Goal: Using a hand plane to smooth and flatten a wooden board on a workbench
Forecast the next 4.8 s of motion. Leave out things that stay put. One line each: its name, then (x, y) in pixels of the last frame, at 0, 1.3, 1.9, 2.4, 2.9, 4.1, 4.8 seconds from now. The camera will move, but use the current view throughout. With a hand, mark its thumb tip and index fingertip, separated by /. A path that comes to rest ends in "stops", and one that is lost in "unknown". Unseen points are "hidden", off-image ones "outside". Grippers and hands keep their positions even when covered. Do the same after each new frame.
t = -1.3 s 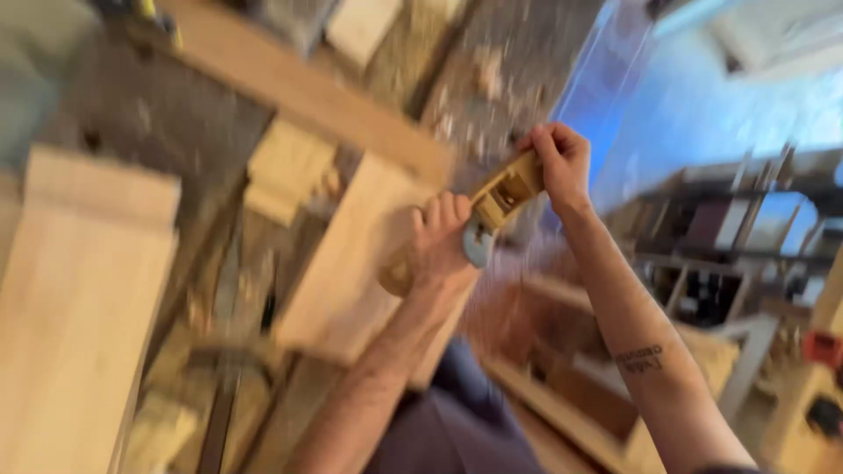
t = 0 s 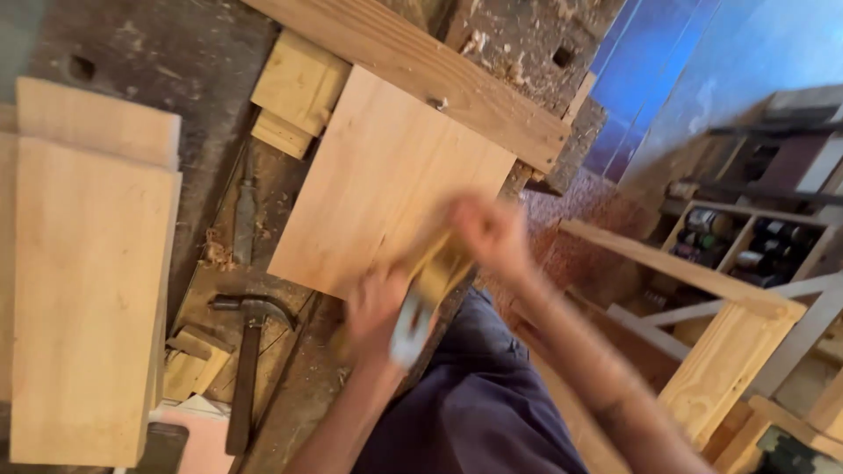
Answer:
wooden hand plane: (424, 279) (414, 446) (420, 459) (413, 463) (396, 439) (506, 181) (393, 439)
left hand: (429, 310)/(399, 283) (425, 460)/(409, 463) (412, 473)/(402, 471) (410, 471)/(402, 468) (408, 461)/(374, 454) (507, 203)/(494, 190) (398, 453)/(378, 454)
right hand: (455, 212)/(452, 221) (469, 409)/(468, 399) (472, 455)/(457, 411) (464, 422)/(469, 407) (500, 369)/(500, 344) (552, 127)/(554, 120) (572, 308)/(604, 289)

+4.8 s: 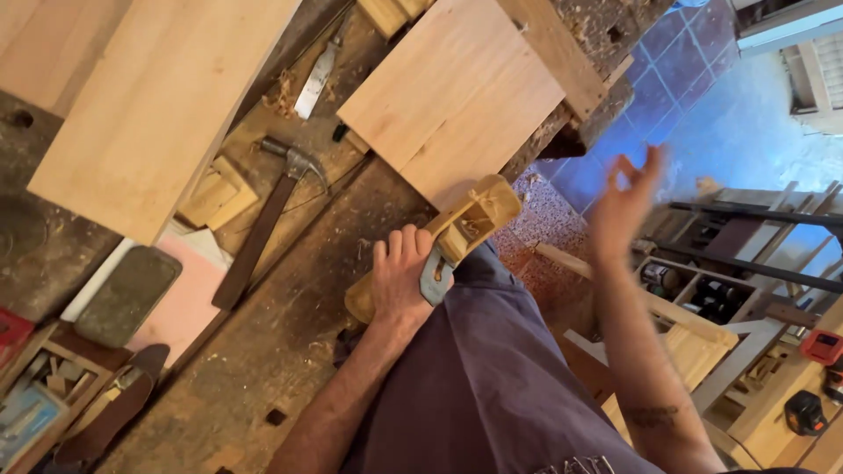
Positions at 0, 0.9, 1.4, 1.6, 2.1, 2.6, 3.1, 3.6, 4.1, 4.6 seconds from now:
wooden hand plane: (439, 248) (423, 262) (421, 268) (425, 261) (434, 268) (420, 272) (416, 276) (364, 273) (346, 293) (356, 262)
left hand: (438, 264)/(423, 256) (415, 280)/(416, 264) (416, 281)/(416, 266) (412, 279)/(407, 265) (432, 274)/(421, 255) (415, 282)/(412, 264) (411, 283)/(410, 264) (387, 307)/(356, 293) (369, 327)/(328, 327) (377, 301)/(341, 299)
right hand: (614, 171)/(642, 160) (461, 254)/(464, 244) (468, 236)/(466, 233) (538, 195)/(532, 189) (475, 268)/(474, 244) (461, 280)/(456, 248) (456, 288)/(462, 256) (497, 178)/(518, 143) (526, 138)/(554, 104) (437, 134)/(438, 71)

